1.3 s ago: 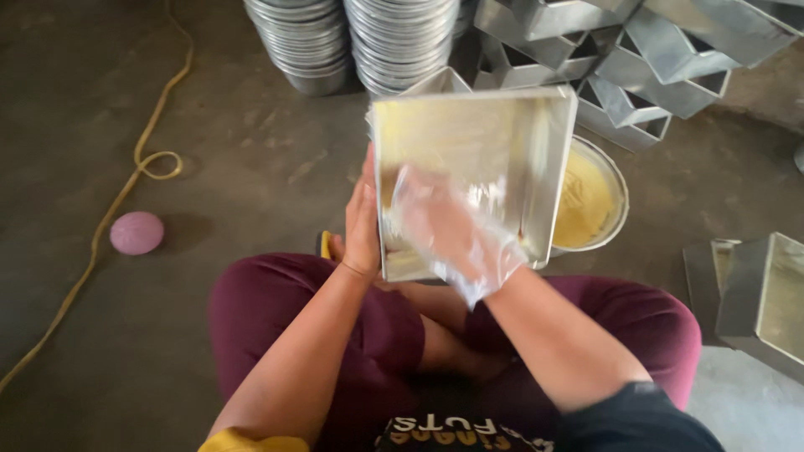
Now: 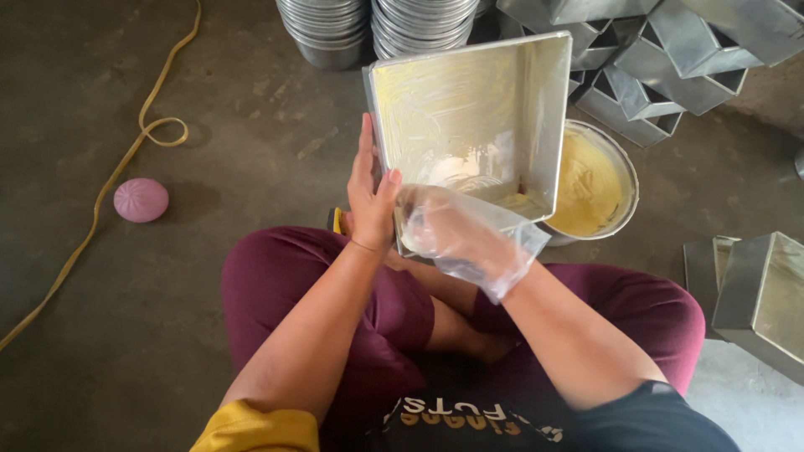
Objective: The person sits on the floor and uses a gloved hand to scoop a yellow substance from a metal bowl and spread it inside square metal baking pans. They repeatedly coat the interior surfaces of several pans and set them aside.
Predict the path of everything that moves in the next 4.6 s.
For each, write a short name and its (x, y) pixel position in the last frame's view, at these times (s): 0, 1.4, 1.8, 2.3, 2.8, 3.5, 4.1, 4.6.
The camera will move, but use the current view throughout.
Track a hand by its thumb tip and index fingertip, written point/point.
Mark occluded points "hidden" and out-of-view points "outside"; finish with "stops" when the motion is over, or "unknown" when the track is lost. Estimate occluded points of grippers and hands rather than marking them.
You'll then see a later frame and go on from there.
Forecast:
square metal baking pan: (467, 141) (460, 145) (487, 174) (470, 161) (492, 164) (472, 157) (454, 152) (458, 159)
yellow greasing sponge: (415, 207) (493, 113) (431, 147) (503, 105) (439, 219) (452, 199) (494, 188) (514, 166)
left hand: (396, 172)/(367, 123) (406, 182)/(366, 125) (413, 179)/(400, 130) (414, 184)/(382, 129) (429, 194)/(394, 130) (430, 198)/(384, 134) (414, 186)/(377, 123) (411, 183)/(384, 120)
right hand: (403, 227)/(392, 212) (476, 150)/(478, 126) (429, 186)/(418, 158) (481, 151)/(485, 118) (431, 212)/(425, 185) (445, 202)/(441, 180) (497, 199)/(486, 184) (531, 181)/(520, 169)

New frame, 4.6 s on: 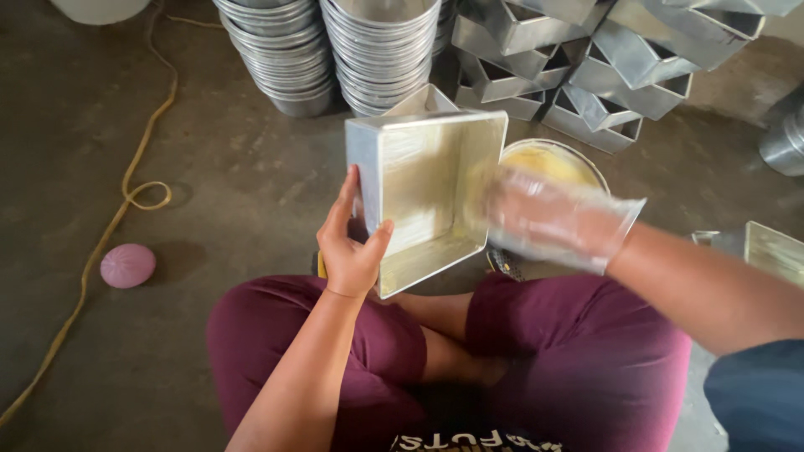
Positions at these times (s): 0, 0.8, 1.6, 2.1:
square metal baking pan: (427, 195) (402, 168) (433, 188) (405, 171)
yellow greasing sponge: (481, 195) hidden (370, 178) (375, 246)
left hand: (386, 222)/(352, 167) (347, 212)/(312, 172) (335, 206)/(350, 171) (312, 217)/(319, 174)
right hand: (499, 207)/(487, 196) (377, 284)/(376, 271) (369, 197)/(363, 177) (368, 254)/(371, 249)

